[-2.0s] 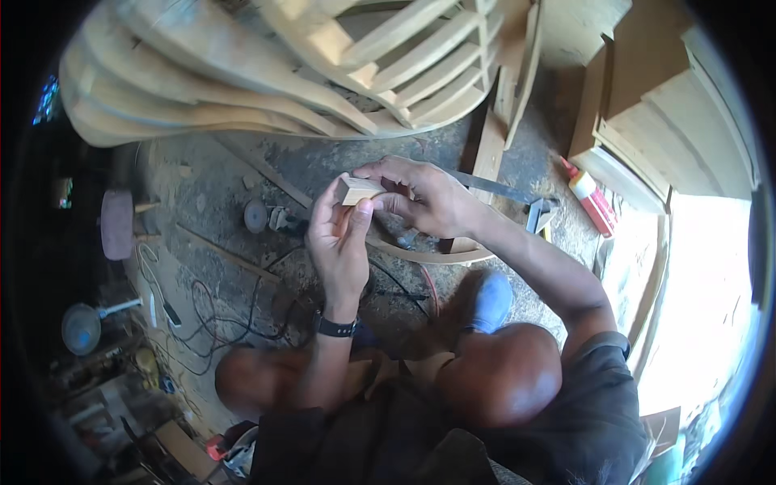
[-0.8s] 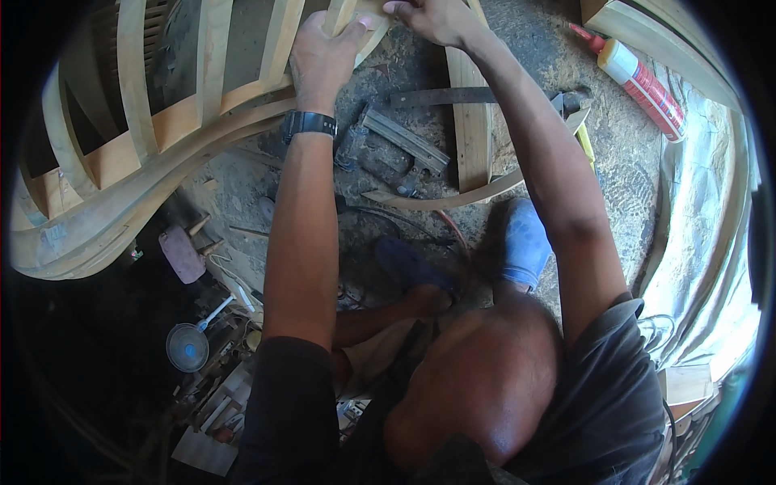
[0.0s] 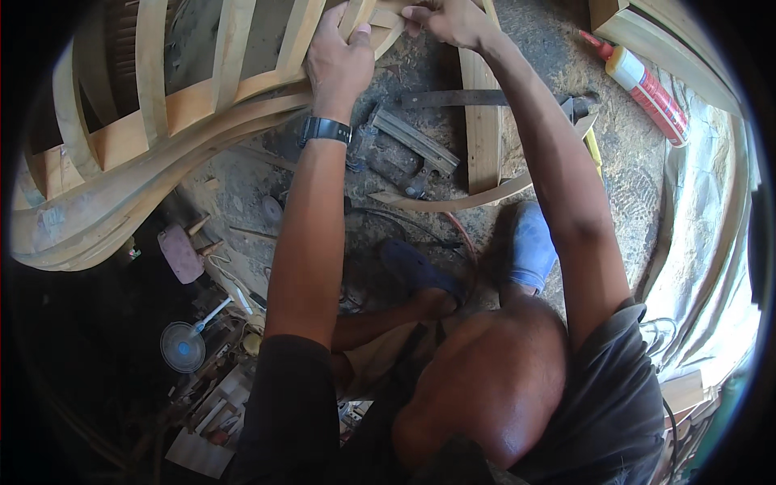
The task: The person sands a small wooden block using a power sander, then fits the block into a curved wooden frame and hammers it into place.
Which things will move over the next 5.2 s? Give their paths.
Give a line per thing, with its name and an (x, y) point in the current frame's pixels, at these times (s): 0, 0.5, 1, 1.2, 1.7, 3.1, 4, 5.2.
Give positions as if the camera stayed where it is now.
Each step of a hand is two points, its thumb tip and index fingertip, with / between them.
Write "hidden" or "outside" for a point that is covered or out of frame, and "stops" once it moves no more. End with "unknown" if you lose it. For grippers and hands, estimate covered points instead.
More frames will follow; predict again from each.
left hand: (368, 21)/(348, 10) (388, 12)/(358, 18) (374, 9)/(346, 12) (321, 17)/(323, 11) (364, 79)/(329, 53) (370, 77)/(335, 41) (348, 195)/(342, 193) (305, 225)/(306, 227)
right hand: (397, 18)/(380, 9) (388, 31)/(378, 12) (391, 25)/(382, 12) (431, 12)/(424, 2) (435, 30)/(425, 29) (398, 34)/(392, 14) (446, 156)/(445, 141) (498, 262)/(493, 253)

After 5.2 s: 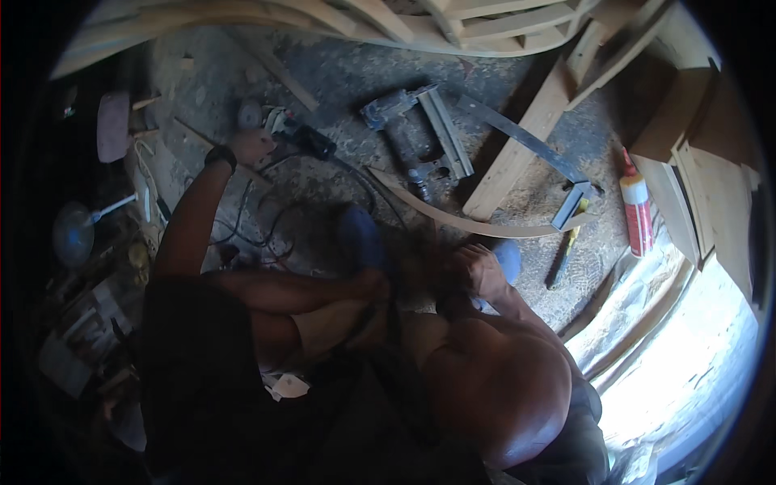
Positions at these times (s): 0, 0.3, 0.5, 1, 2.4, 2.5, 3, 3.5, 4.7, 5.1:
short curved wooden strip: hidden (295, 282) (295, 282) hidden outside outside outside outside (532, 5) (537, 8)
left hand: (285, 142)/(281, 144) (241, 175)/(245, 163) (278, 282)/(278, 281) (344, 287)/(349, 286) (539, 13)/outside (535, 11)/outside (537, 11)/outside (534, 12)/outside (549, 19)/outside (538, 10)/outside
right hand: (459, 273)/(460, 264) (476, 260)/(482, 258) (467, 282)/(466, 274) (453, 262)/(453, 251) (524, 49)/(538, 37) (523, 50)/(536, 38) (520, 52)/(534, 42) stops

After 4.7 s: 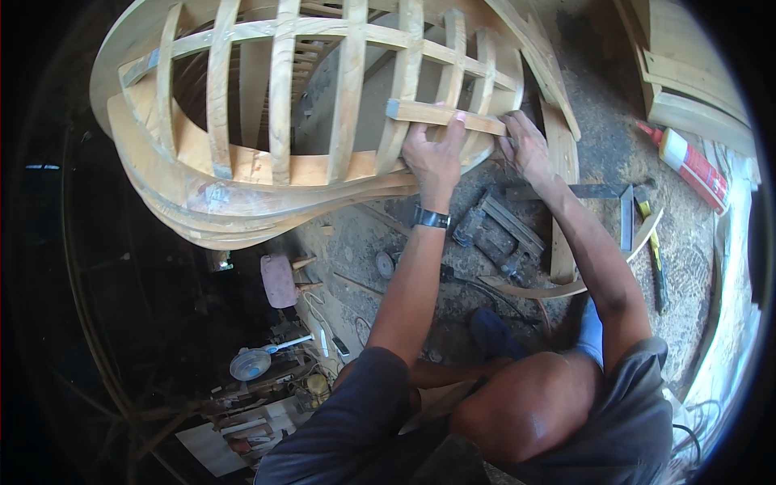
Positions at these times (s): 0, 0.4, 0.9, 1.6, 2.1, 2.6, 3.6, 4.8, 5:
small wooden block: hidden hidden hidden (496, 124) (496, 124) (496, 124) (454, 199) (350, 307) (345, 315)
short curved wooden strip: (446, 116) (455, 117) (451, 120) (472, 194) (473, 222) (488, 253) (369, 364) stops
angle grinder with sanding disc: (390, 264) (390, 264) (390, 264) (390, 264) (390, 264) (390, 264) (390, 264) (425, 258) (424, 261)
left hand: (462, 113)/(440, 105) (455, 113)/(435, 104) (454, 116)/(433, 107) (482, 187)/(465, 181) (478, 209)/(465, 210) (475, 235)/(470, 243) (457, 250)/(463, 246) (359, 304)/(360, 295) (355, 313)/(355, 305)
right hand: (503, 135)/(502, 120) (501, 135)/(505, 119) (500, 140)/(505, 122) (491, 257)/(506, 247) (485, 283)/(498, 271) (508, 237)/(514, 227) (461, 199)/(459, 205) (451, 268)/(445, 241) (443, 275)/(450, 262)

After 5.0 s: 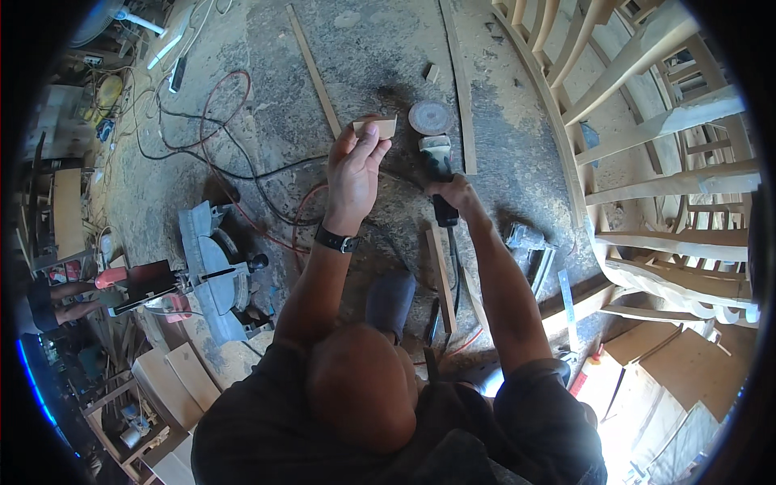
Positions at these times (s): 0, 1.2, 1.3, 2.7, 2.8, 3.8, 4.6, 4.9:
small wooden block: (376, 127) (624, 154) (621, 161) (630, 221) (630, 222) (634, 233) (642, 235) (630, 198)
angle grinder with sanding disc: (438, 161) (545, 259) (551, 263) (551, 275) (550, 275) (551, 275) (560, 276) (564, 279)
left hand: (368, 129)/(375, 117) (576, 116)/(564, 66) (582, 131)/(568, 81) (597, 190)/(593, 156) (598, 190)/(593, 155) (602, 201)/(598, 164) (616, 198)/(605, 158) (596, 161)/(589, 120)
right hand: (427, 190)/(437, 185) (585, 262)/(549, 204) (598, 266)/(549, 209) (603, 269)/(548, 226) (604, 269)/(548, 226) (605, 270)/(553, 225) (611, 273)/(562, 228) (614, 276)/(572, 229)

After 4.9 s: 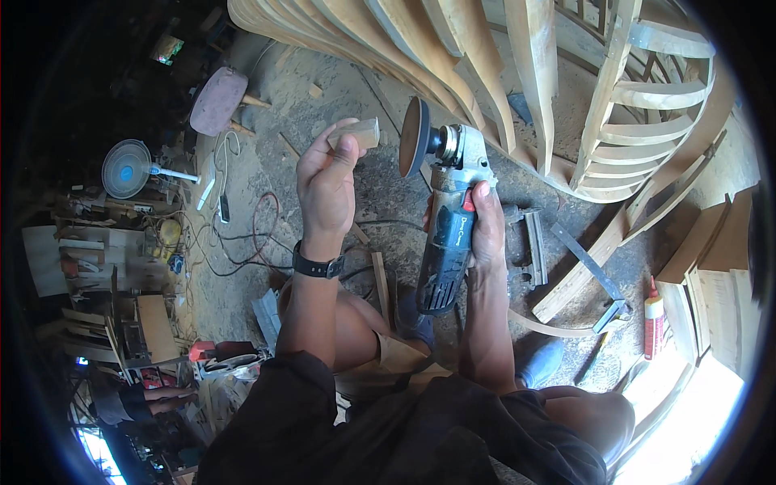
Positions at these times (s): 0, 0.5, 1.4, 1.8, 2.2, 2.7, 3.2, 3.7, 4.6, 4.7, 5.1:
small wooden block: (355, 136) (388, 140) (395, 142) (397, 142) (398, 142) (348, 128) (309, 132) (325, 131) (521, 202) (537, 213) (604, 198)
angle grinder with sanding disc: (451, 212) (453, 214) (457, 214) (457, 214) (459, 213) (441, 211) (417, 218) (418, 206) (443, 200) stops
left hand: (347, 136)/(356, 117) (389, 140)/(390, 126) (398, 143)/(395, 126) (399, 144)/(396, 127) (399, 144)/(396, 127) (338, 129)/(345, 112) (277, 144)/(309, 133) (317, 138)/(316, 119) (527, 210)/(522, 187) (540, 221)/(537, 202) (604, 207)/(603, 193)
right hand: (489, 180)/(449, 176) (491, 183)/(452, 177) (489, 183)/(458, 177) (490, 182)/(460, 178) (492, 183)/(459, 178) (448, 192)/(435, 183) (426, 198)/(411, 208) (419, 231)/(433, 217) (539, 238)/(535, 219) (556, 239)/(552, 215) (601, 212)/(609, 192)

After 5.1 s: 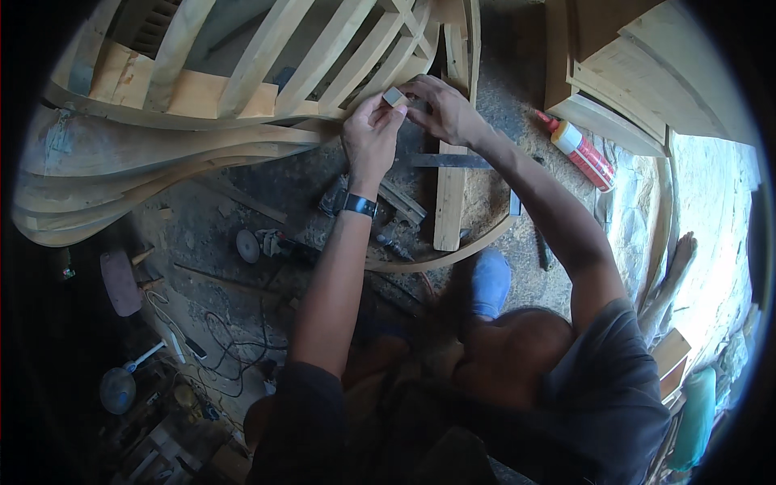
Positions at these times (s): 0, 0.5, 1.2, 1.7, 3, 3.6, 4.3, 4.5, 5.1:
small wooden block: (395, 98) (395, 77) (393, 81) (394, 83) (387, 83) (394, 83) stops
left hand: (400, 108)/(392, 93) (397, 89)/(379, 65) (389, 80)/(375, 68) (395, 82)/(374, 67) (390, 80)/(373, 75) (392, 81)/(370, 79) (390, 86)/(375, 69) (386, 85)/(369, 67) (379, 130)/(368, 103)
right hand: (405, 113)/(397, 86) (401, 93)/(399, 72) (400, 84)/(387, 70) (394, 93)/(388, 74) (396, 88)/(385, 66) (405, 90)/(385, 72) (401, 84)/(387, 72) (403, 85)/(386, 73) (400, 93)/(404, 77)

